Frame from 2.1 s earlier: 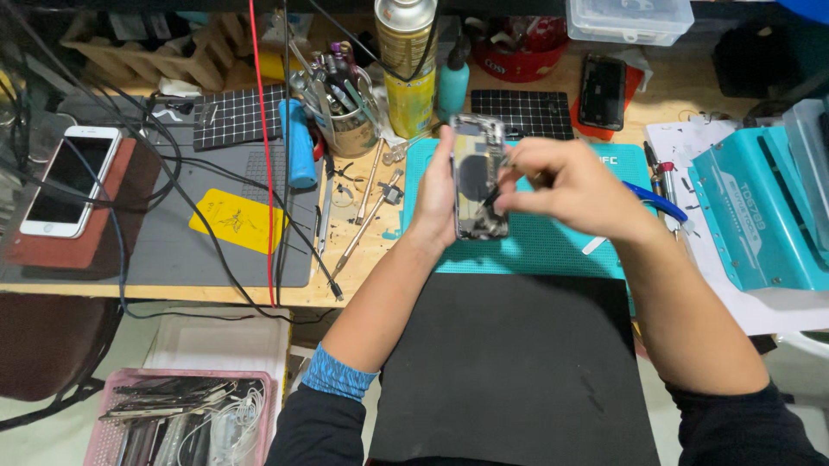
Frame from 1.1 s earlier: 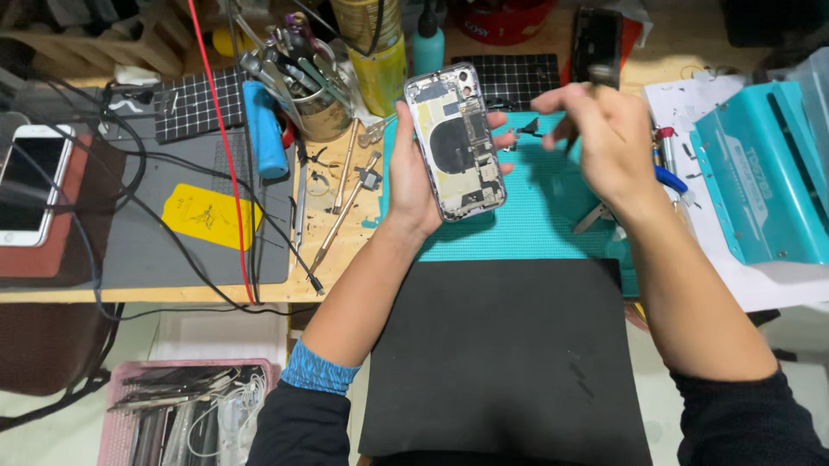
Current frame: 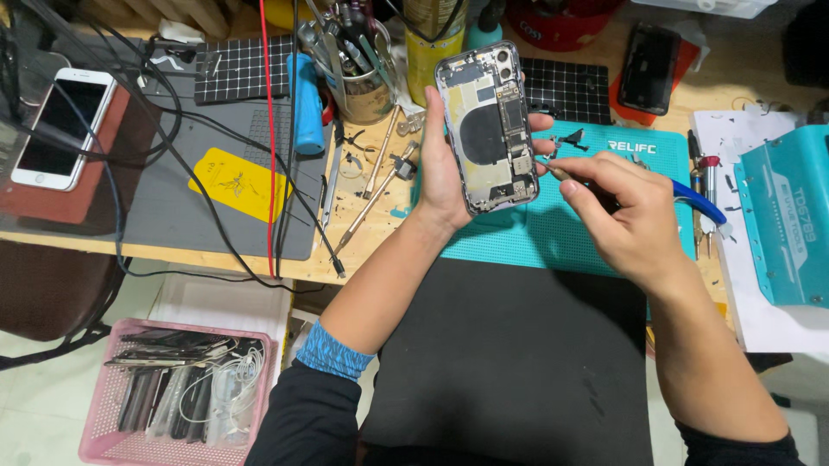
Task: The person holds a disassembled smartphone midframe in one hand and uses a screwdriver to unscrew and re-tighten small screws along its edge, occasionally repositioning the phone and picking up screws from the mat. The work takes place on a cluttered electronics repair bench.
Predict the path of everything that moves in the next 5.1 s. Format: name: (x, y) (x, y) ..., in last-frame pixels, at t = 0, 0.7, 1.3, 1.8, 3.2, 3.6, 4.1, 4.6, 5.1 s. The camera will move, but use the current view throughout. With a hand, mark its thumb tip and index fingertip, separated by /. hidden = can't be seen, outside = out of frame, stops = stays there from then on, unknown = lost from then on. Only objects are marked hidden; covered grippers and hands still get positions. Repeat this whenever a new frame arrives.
disassembled smartphone midframe: (486, 128) (486, 119) (487, 118) (488, 119) (489, 119) (498, 124) (515, 131) (521, 127) (536, 146)
bronze precision screwdriver: (583, 185) (585, 204) (588, 200) (587, 200) (552, 173) (554, 173) (565, 183) (558, 182) (559, 192)
left hand: (424, 88)/(521, 82) (432, 90)/(520, 83) (433, 90)/(526, 87) (434, 99)/(524, 89) (462, 114)/(517, 114) (470, 143)/(519, 119) (489, 148)/(533, 126) (493, 151)/(542, 117) (502, 197)/(545, 119)
right hand: (562, 183)/(556, 164) (572, 203)/(574, 185) (566, 194)/(563, 176) (565, 192)/(563, 176) (530, 173)/(531, 183) (536, 172)/(537, 161) (542, 180)/(541, 169) (537, 181)/(537, 166) (544, 192)/(543, 169)

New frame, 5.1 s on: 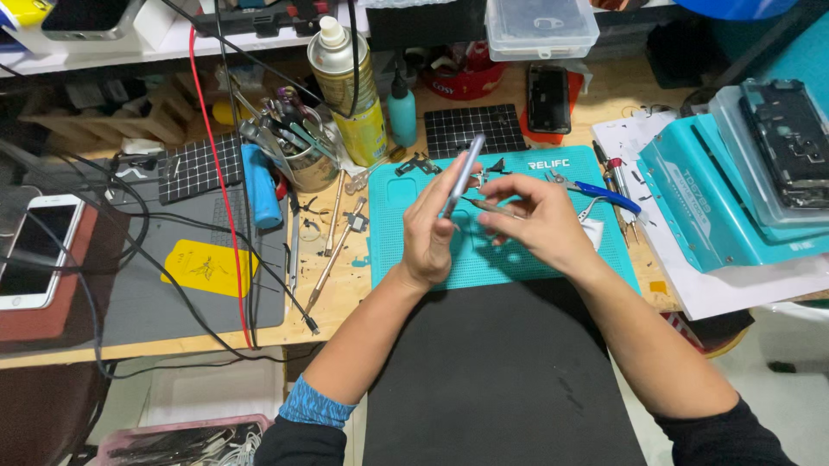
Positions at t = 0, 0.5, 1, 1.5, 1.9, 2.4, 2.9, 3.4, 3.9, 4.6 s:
disassembled smartphone midframe: (462, 177) (455, 168) (450, 166) (420, 170) (420, 175) (424, 174) (417, 171) (430, 176) stops
bronze precision screwdriver: (500, 211) (499, 209) (502, 207) (520, 214) (513, 226) (519, 223) (519, 173) (499, 184) (496, 183) (532, 204)
left hand: (441, 225)/(467, 154) (432, 215)/(456, 150) (428, 210)/(457, 153) (367, 162)/(443, 145) (365, 164)/(433, 140) (368, 163)/(435, 140) (364, 160)/(426, 136) (377, 165)/(443, 148) (377, 162)/(448, 147) (373, 162)/(447, 142)
right hand: (487, 214)/(482, 195) (490, 203)/(481, 196) (490, 203)/(480, 191) (503, 218)/(494, 196) (498, 230)/(476, 210) (510, 234)/(485, 226) (496, 193)/(478, 187) (479, 186)/(466, 193) (476, 191)/(467, 202) (500, 208)/(502, 199)

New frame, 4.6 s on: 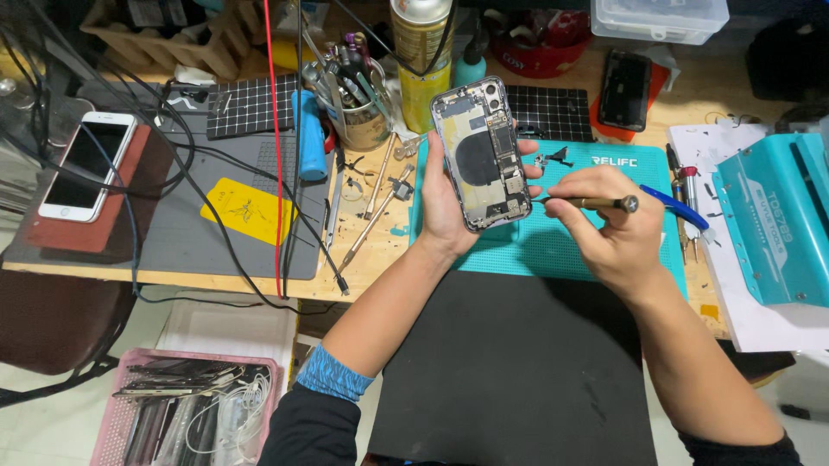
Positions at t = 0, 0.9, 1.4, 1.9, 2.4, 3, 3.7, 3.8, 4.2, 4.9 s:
bronze precision screwdriver: (589, 203) (572, 192) (575, 191) (592, 195) (586, 192) (575, 199) (575, 195) (575, 193) (580, 156) (580, 161)
right hand: (552, 202)/(557, 193) (538, 189)/(544, 184) (539, 190)/(542, 184) (554, 190)/(557, 192) (547, 193)/(552, 189) (546, 207)/(583, 161) (538, 197)/(564, 165) (542, 199)/(558, 160) (554, 179)/(584, 124) (557, 174)/(578, 118)

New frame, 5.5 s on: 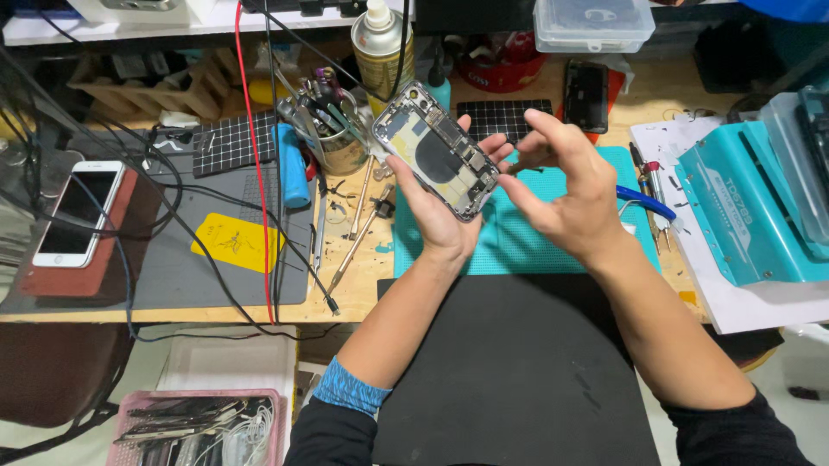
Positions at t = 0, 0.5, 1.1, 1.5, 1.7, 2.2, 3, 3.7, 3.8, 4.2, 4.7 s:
disassembled smartphone midframe: (437, 151) (435, 153) (435, 154) (471, 159) (475, 159) (474, 162) (451, 152) (452, 142) (453, 141) (457, 138) (461, 140)
bronze precision screwdriver: (528, 160) (526, 158) (530, 160) (558, 182) (564, 181) (558, 198) (548, 170) (546, 155) (547, 157) (551, 158) (558, 157)
left hand: (386, 160)/(465, 119) (381, 157)/(464, 119) (377, 160)/(463, 116) (417, 153)/(501, 131) (433, 154)/(508, 150) (436, 157)/(502, 156) (405, 156)/(476, 135) (405, 151)/(478, 122) (406, 148)/(483, 120) (411, 147)/(489, 120) (416, 148)/(495, 126)
right hand: (506, 178)/(533, 116) (509, 173)/(536, 118) (516, 179)/(544, 115) (538, 193)/(564, 131) (536, 191)/(571, 132) (529, 198)/(562, 144) (525, 184)/(559, 125) (521, 171)/(555, 105) (523, 179)/(557, 113) (527, 179)/(564, 117) (535, 172)/(576, 106)

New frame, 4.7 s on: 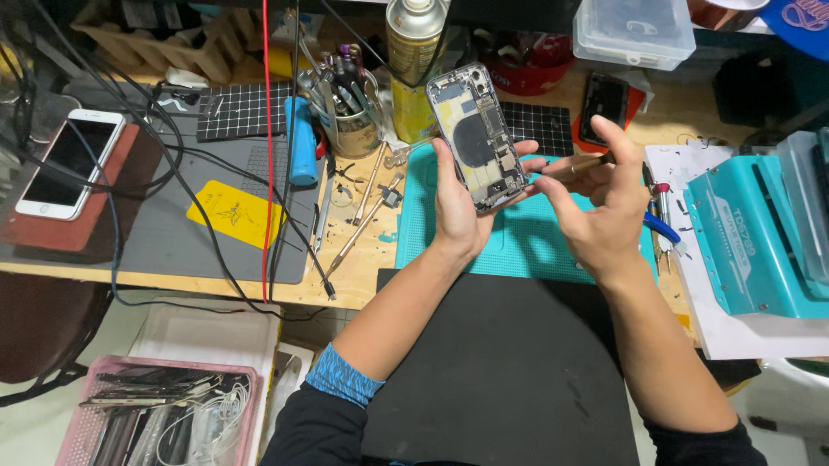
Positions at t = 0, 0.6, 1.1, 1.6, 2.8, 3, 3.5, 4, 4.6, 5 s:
disassembled smartphone midframe: (475, 138) (505, 156) (508, 151) (501, 149) (495, 149) (490, 149) (482, 152) stops
bronze precision screwdriver: (573, 168) (579, 167) (605, 180) (585, 195) (573, 191) (571, 187) (552, 172) (555, 167) (565, 169) (570, 174)
left hand: (430, 141)/(511, 129) (462, 142)/(526, 150) (459, 140)/(538, 140) (451, 139)/(528, 136) (448, 142)/(524, 138) (443, 143)/(517, 139) (438, 148)/(506, 140) (439, 146)/(507, 137) (440, 144)/(511, 137) (441, 143)/(516, 137)
right hand: (546, 180)/(598, 120) (566, 172)/(557, 168) (582, 188)/(600, 169) (560, 200)/(602, 158) (541, 192)/(580, 160) (554, 204)/(579, 161) (532, 190)/(555, 132) (533, 182)/(560, 124) (542, 180)/(569, 119) (547, 181)/(587, 126)

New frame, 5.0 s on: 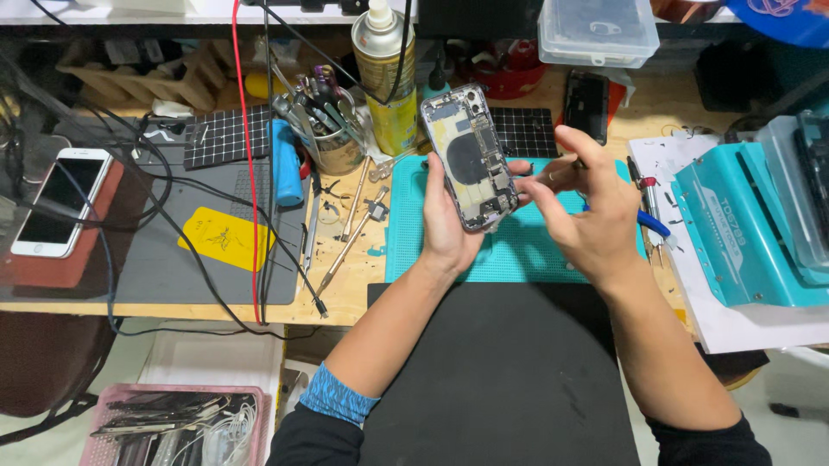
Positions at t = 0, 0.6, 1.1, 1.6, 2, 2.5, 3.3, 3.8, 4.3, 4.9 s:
bronze precision screwdriver: (553, 175) (553, 177) (551, 181) (556, 180) (558, 179) (549, 178) (555, 177) (566, 173) (549, 171) (513, 240)
left hand: (425, 153)/(499, 141) (429, 154)/(500, 145) (431, 156)/(500, 150) (434, 154)/(505, 152) (428, 153)/(499, 147) (428, 154)/(498, 147) (427, 154)/(501, 149) (430, 153)/(504, 150) (434, 154)/(514, 163) (424, 153)/(499, 144)
right hand: (531, 183)/(565, 127) (528, 194)/(558, 135) (528, 188)/(555, 134) (534, 191)/(564, 135) (537, 187)/(569, 134) (530, 194)/(555, 140) (530, 190)/(561, 131) (547, 196)/(604, 123) (535, 174)/(530, 170) (503, 232)/(493, 212)

